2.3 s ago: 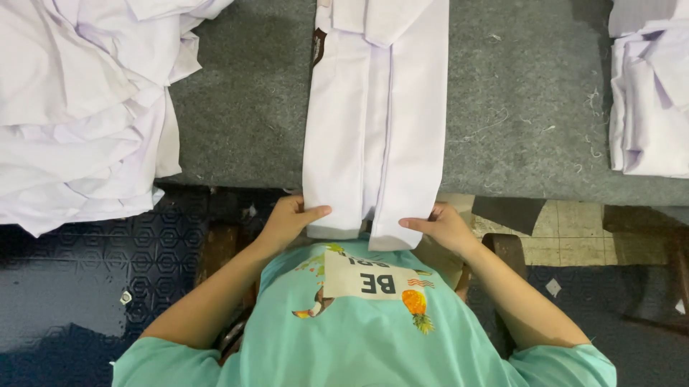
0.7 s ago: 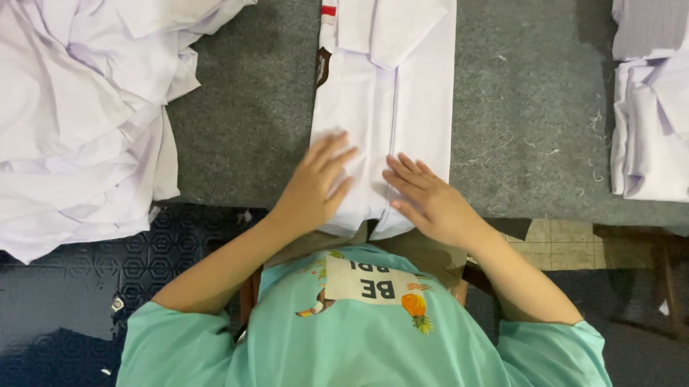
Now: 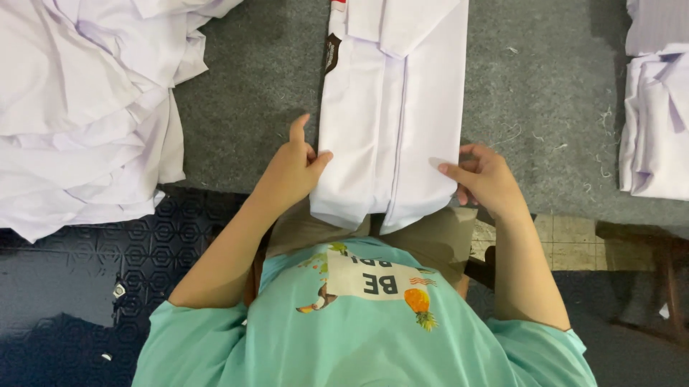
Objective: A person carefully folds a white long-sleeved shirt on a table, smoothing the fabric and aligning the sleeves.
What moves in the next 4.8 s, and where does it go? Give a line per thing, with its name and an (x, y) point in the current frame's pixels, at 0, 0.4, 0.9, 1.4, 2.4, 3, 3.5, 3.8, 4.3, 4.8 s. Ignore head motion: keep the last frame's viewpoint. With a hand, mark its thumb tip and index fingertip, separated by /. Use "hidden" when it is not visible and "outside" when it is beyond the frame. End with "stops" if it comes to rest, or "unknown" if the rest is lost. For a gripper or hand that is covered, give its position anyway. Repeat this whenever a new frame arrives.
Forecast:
white long-sleeved shirt: (393, 91) (396, 95) (395, 95) (396, 86) (397, 77) stops
left hand: (329, 160)/(306, 121) (328, 157)/(319, 177) (326, 187)/(315, 214) (394, 50)/(393, 24) (411, 10)/outside (418, 6)/outside stops
right hand: (445, 170)/(454, 159) (459, 159)/(459, 170) (454, 188)/(459, 181) (423, 56)/(423, 35) outside outside outside outside outside outside

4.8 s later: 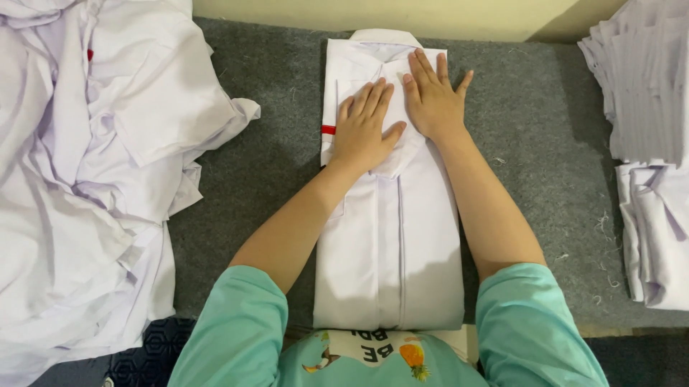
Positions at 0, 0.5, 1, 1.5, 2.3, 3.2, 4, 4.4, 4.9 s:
left hand: (403, 123)/(390, 85) (374, 73)/(363, 46) (339, 44)/(341, 44) (335, 43)/(337, 44) (331, 43)/(332, 42) (405, 93)/(389, 61) (414, 99)/(401, 66) stops
right hand: (407, 75)/(412, 54) (428, 72)/(439, 47) (446, 52)/(443, 48) (444, 51)/(440, 50) (446, 47)/(446, 41) (420, 63)/(418, 60) (416, 55)/(413, 51) (411, 53)/(411, 54) (480, 41)/(473, 44)

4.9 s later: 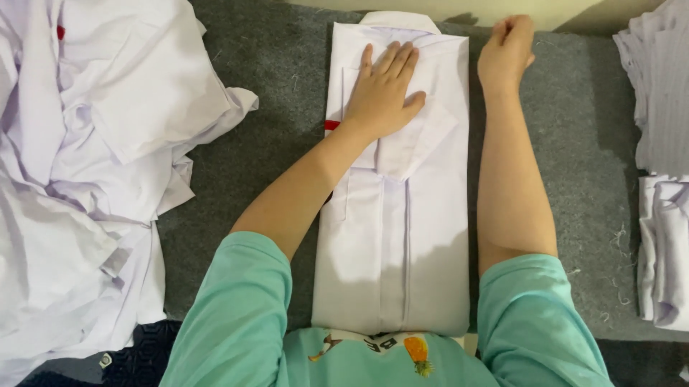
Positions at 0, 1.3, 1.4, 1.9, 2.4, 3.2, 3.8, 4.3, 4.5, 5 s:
white long-sleeved shirt: (395, 178) (394, 179) (394, 178) (394, 178) (394, 178) (394, 181) (390, 182) (389, 190) (391, 193) (395, 195)
left hand: (424, 93)/(416, 50) (417, 80)/(391, 36) (415, 77)/(391, 35) (399, 59)/(385, 28) (399, 51)/(383, 21) (358, 32)/(351, 23) (437, 134)/(423, 85) (445, 150)/(427, 99) (446, 153)/(428, 105) (446, 163)/(437, 105)
right hand: (505, 29)/(498, 32) (430, 53)/(419, 42) (435, 53)/(423, 46) (431, 52)/(418, 48) (419, 51)/(418, 19) (440, 41)/(484, 23) (424, 41)/(446, 10) (424, 40)/(451, 4) (404, 45)/(417, 2) (421, 113)/(409, 85)

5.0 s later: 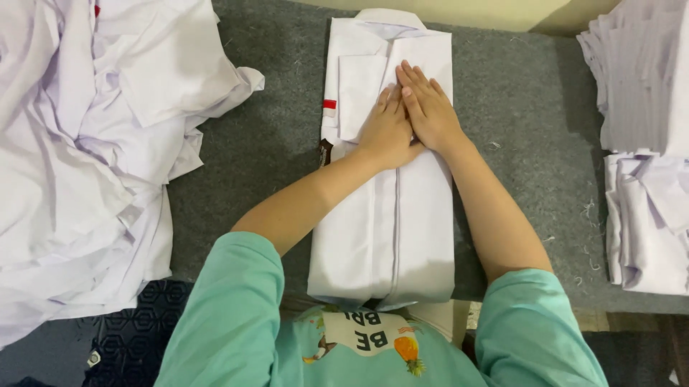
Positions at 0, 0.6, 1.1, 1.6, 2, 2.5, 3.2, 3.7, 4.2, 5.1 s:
left hand: (432, 140)/(423, 88) (407, 157)/(404, 155) (378, 115)/(378, 86) (321, 68)/(298, 37) (376, 103)/(368, 71) (330, 72)/(309, 45) (396, 127)/(394, 91) (396, 127)/(392, 95) (397, 126)/(391, 84) (397, 127)/(391, 85)
right hand: (408, 89)/(398, 68) (400, 94)/(398, 65) (379, 114)/(374, 81) (377, 117)/(373, 83) (377, 117)/(372, 84) (377, 117)/(373, 85) (395, 99)/(393, 68) (430, 77)/(442, 42) (413, 65)/(420, 42) (430, 60)/(443, 38)

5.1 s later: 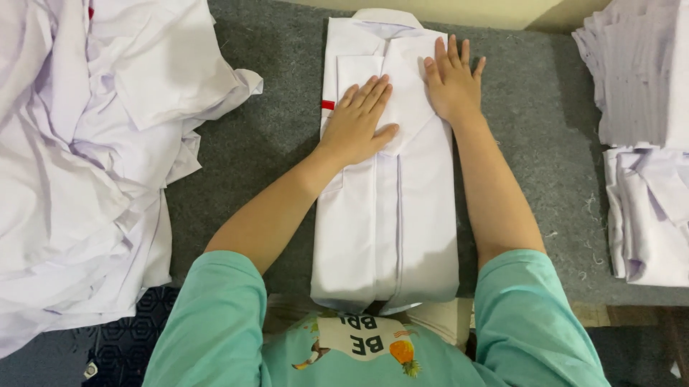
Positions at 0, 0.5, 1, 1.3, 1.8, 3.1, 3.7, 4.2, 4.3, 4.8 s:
white long-sleeved shirt: (386, 159) (387, 162) (388, 176) (390, 182) (391, 189) (392, 178) (393, 172) (391, 171) (392, 170) (393, 178)
left hand: (397, 127)/(389, 85) (393, 160)/(397, 121) (376, 291)/(390, 238) (363, 334)/(388, 297) (306, 295)/(349, 296) (335, 250)/(343, 256) (360, 218)/(357, 197) (344, 209)/(351, 170) (339, 210)/(353, 176) (390, 282)/(400, 243)
right hand: (428, 59)/(440, 38) (394, 162)/(394, 123) (397, 275)/(388, 228) (396, 320)/(387, 274) (447, 311)/(420, 295) (456, 243)/(446, 238) (439, 235)/(429, 223) (438, 216)/(434, 186) (435, 216)/(435, 183) (409, 273)/(412, 230)

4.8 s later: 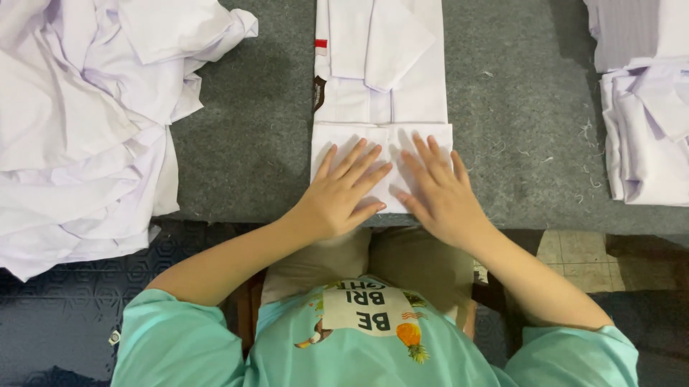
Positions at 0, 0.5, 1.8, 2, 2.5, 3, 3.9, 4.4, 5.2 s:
left hand: (383, 205)/(390, 166) (367, 173)/(375, 142) (397, 222)/(406, 199) (386, 222)/(411, 202) (403, 231)/(413, 198) (407, 236)/(429, 209) (318, 130)/(318, 123) (317, 127)/(316, 121) (397, 215)/(406, 179)
right hand: (400, 195)/(402, 152) (397, 188)/(400, 152) (402, 137)/(393, 118) (375, 132)/(385, 131) (358, 124)/(380, 129) (356, 115)/(376, 127) (453, 133)/(453, 134) (454, 135)/(451, 131) (389, 145)/(390, 141)

